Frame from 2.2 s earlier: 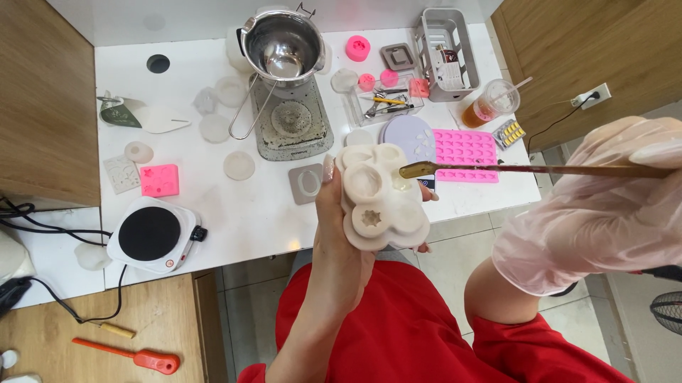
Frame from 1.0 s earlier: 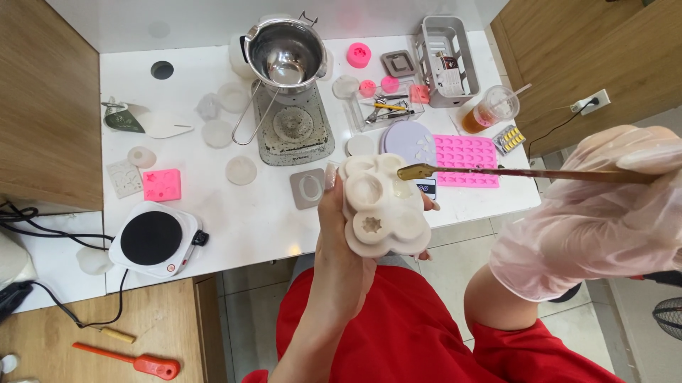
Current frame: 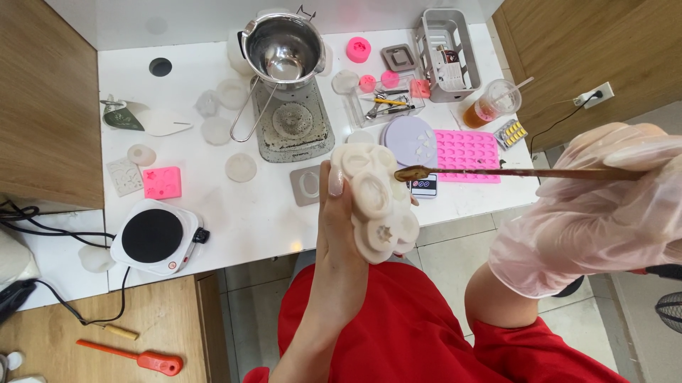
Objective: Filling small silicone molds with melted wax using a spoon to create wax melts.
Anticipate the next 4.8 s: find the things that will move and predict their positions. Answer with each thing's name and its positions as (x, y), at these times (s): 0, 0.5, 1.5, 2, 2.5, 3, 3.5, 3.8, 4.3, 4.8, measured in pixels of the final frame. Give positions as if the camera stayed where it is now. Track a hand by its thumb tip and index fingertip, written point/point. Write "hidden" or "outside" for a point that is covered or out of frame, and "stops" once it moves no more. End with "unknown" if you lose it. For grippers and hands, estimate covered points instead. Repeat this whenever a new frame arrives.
white multi-cavity silicone mold: (375, 202) (372, 201) (373, 201) (382, 199) (398, 194) (406, 199) (407, 206) (404, 206) stops
long-handled gold spoon: (526, 172) (519, 174) (530, 183) (541, 184) (575, 170) (582, 173) (566, 182) (555, 190) (543, 196) (541, 196)
left hand: (336, 185)/(370, 154) (331, 183)/(369, 148) (330, 183)/(369, 147) (343, 185)/(372, 150) (348, 180)/(389, 152) (357, 182)/(404, 151) (367, 184)/(420, 162) (366, 183)/(414, 161) stops
right hand: (668, 190)/(657, 166) (650, 183)/(654, 164) (675, 186)/(613, 191) (675, 182)/(620, 190) outside/(650, 221) outside/(659, 201) outside/(646, 192) outside/(655, 199) (676, 247)/(629, 210) (672, 248)/(619, 213)

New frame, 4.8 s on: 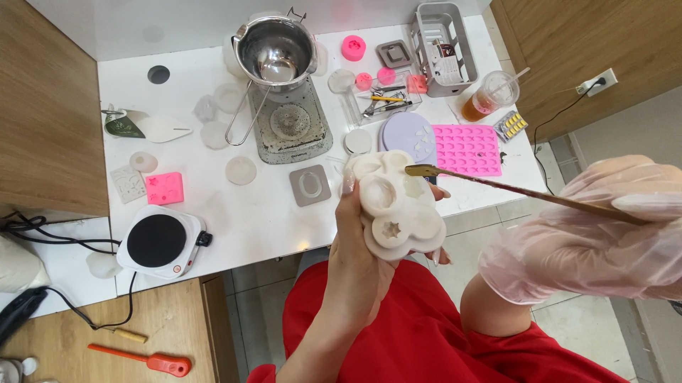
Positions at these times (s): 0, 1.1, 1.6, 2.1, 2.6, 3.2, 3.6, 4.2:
white multi-cavity silicone mold: (393, 204) (392, 202) (397, 199) (398, 202) (347, 173) (274, 160) (264, 129) (261, 109)
long-handled gold spoon: (533, 194) (544, 197) (562, 195) (569, 197) (503, 125) (324, 23) (300, 25) (314, 34)
left hand: (353, 181)/(407, 159) (351, 184)/(400, 153) (354, 202)/(382, 176) (365, 209)/(389, 164) (329, 188)/(292, 146) (240, 171)/(245, 154) (236, 151)/(236, 147) (265, 133)/(234, 102)
right hand: (666, 247)/(614, 210) outside/(623, 216) outside/(631, 245) outside/(640, 241) (610, 100)/(592, 104) outside/(343, 1) outside (342, 3)/(340, 9)

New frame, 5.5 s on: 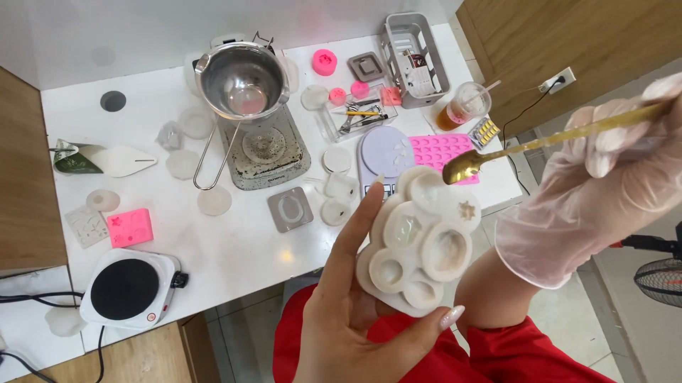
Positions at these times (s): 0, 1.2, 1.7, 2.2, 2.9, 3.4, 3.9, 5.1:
white multi-cavity silicone mold: (420, 238) (451, 285) (446, 284) (438, 280) (438, 273) stops
long-handled gold spoon: (559, 137) (573, 200) (571, 196) (567, 195) (565, 186) (565, 190) (559, 184) (561, 190)
left hand: (445, 322)/(376, 192) outside/(403, 227) (488, 376)/(400, 223) (478, 368)/(394, 218) (479, 364)/(393, 217) (477, 364)/(393, 216) stops
right hand: (681, 114)/(654, 96) (627, 216)/(630, 206) (657, 236)/(661, 219) (653, 223)/(663, 210) (641, 188)/(620, 202) (652, 235)/(640, 212) (611, 194)/(605, 203) (584, 254)/(582, 244)

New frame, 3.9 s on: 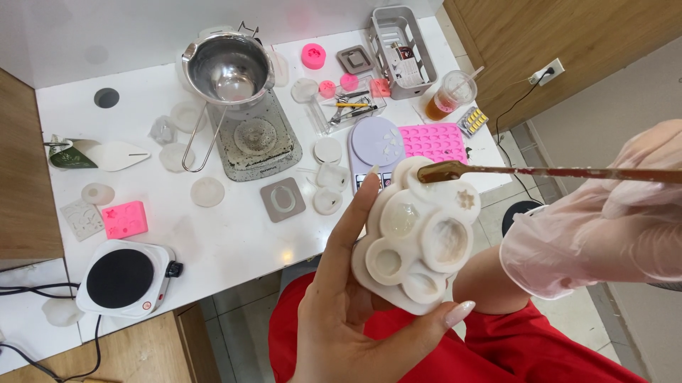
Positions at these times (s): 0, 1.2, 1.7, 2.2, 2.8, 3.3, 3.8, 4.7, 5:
white multi-cavity silicone mold: (417, 235) (417, 234) (413, 235) (409, 232) (407, 229) (407, 228) (408, 227) (403, 220) (393, 217)
long-handled gold spoon: (552, 172) (553, 177) (552, 176) (551, 164) (552, 167) (546, 161) (546, 161) (548, 148) (532, 146)
left hand: (455, 317)/(372, 184) (454, 316)/(372, 181) (453, 316)/(370, 184) (447, 313)/(365, 182) (444, 309)/(363, 178) (445, 307)/(364, 181) (445, 307)/(366, 182) (439, 299)/(361, 175) (432, 289)/(355, 175)
right hand: (603, 181)/(597, 190) (577, 239)/(575, 229) (615, 193)/(616, 184) (659, 174)/(630, 187) (627, 196)/(619, 188) (644, 179)/(641, 170) (653, 152)/(614, 173) outside/(640, 147) (680, 138)/(622, 139)

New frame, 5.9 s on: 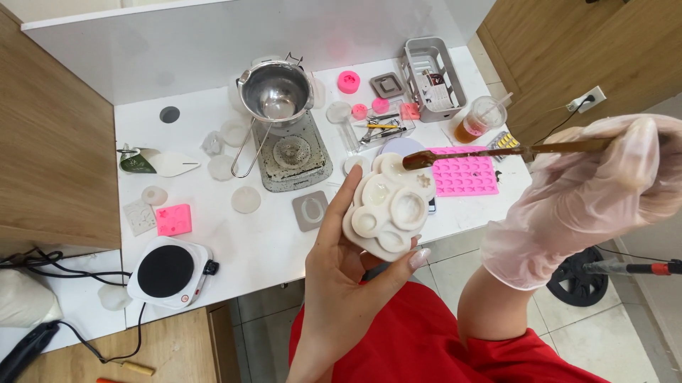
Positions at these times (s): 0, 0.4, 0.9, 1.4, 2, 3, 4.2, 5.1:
white multi-cavity silicone mold: (389, 206) (392, 209) (386, 192) (371, 189) (276, 176) (233, 137) (304, 136) (312, 145)
long-handled gold spoon: (514, 151) (507, 159) (516, 167) (492, 140) (310, 53) (302, 84) (379, 115) (406, 149)
left hand: (416, 264)/(361, 171) (420, 265)/(364, 172) (413, 253)/(354, 166) (395, 251)/(336, 166) (302, 218)/(251, 164) (214, 159)/(219, 136) (290, 162)/(291, 128) (296, 174)/(297, 137)
right hand: (645, 131)/(629, 138) (639, 133)/(622, 138) (629, 162)/(608, 175) (578, 135)/(563, 134) (335, 29)/(332, 34) (324, 56)/(323, 57) (448, 60)/(446, 69) (485, 115)/(470, 124)

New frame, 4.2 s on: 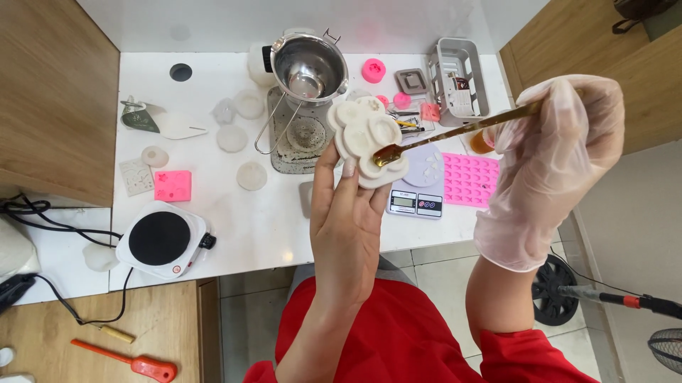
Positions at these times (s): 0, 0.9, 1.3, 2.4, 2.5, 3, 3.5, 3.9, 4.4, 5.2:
white multi-cavity silicone mold: (367, 140) (376, 153) (354, 144) (262, 116) (264, 116) (296, 112) (329, 114) (330, 120) (336, 122) (327, 131)
long-handled gold spoon: (458, 131) (495, 177) (488, 106) (338, 75) (337, 73) (374, 60) (396, 92) (413, 103) (425, 123) (414, 125)
left hand: (350, 169)/(349, 129) (357, 184)/(356, 140) (341, 179)/(335, 132) (250, 146)/(248, 119) (253, 146)/(251, 119) (287, 139)/(282, 110) (317, 142)/(312, 112) (319, 149)/(315, 115) (321, 152)/(320, 117) (313, 155)/(312, 127)
right hand: (562, 85)/(558, 94) (609, 157)/(591, 164) (611, 78)/(599, 84) (365, 55)/(360, 56) (368, 54)/(365, 54) (425, 26)/(420, 27) (454, 49)/(451, 52) (479, 60)/(475, 65) (485, 97)/(465, 109) (471, 99)/(466, 105)

